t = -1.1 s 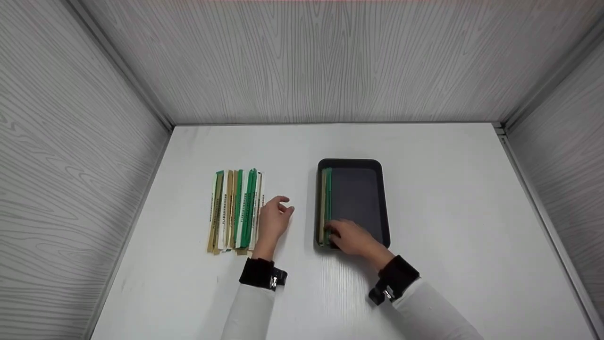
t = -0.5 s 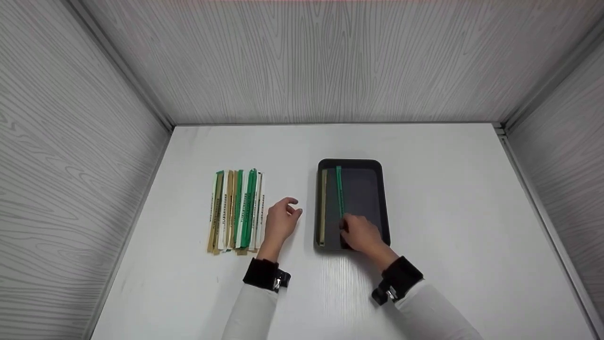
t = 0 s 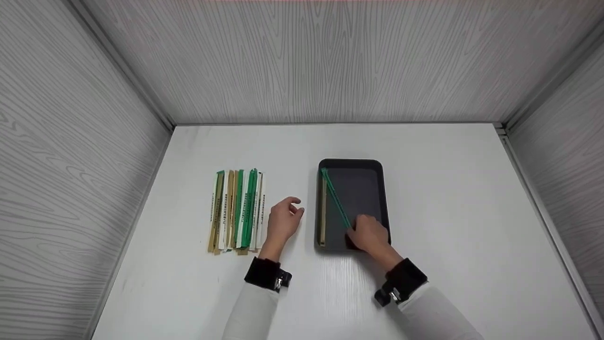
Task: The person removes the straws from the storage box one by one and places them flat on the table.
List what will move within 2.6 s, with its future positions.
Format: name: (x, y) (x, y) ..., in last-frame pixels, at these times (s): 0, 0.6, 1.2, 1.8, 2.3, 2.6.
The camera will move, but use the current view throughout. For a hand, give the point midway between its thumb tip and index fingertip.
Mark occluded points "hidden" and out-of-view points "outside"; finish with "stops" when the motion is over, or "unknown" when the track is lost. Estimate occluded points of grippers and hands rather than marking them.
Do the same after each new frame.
green wrapped straw: (338, 203) (339, 194) (335, 184) (327, 185) (325, 189) hidden
left hand: (297, 201) (297, 199) (314, 188) (324, 187) (323, 189) unknown
right hand: (348, 227) (348, 219) (338, 213) (331, 215) (327, 216) unknown

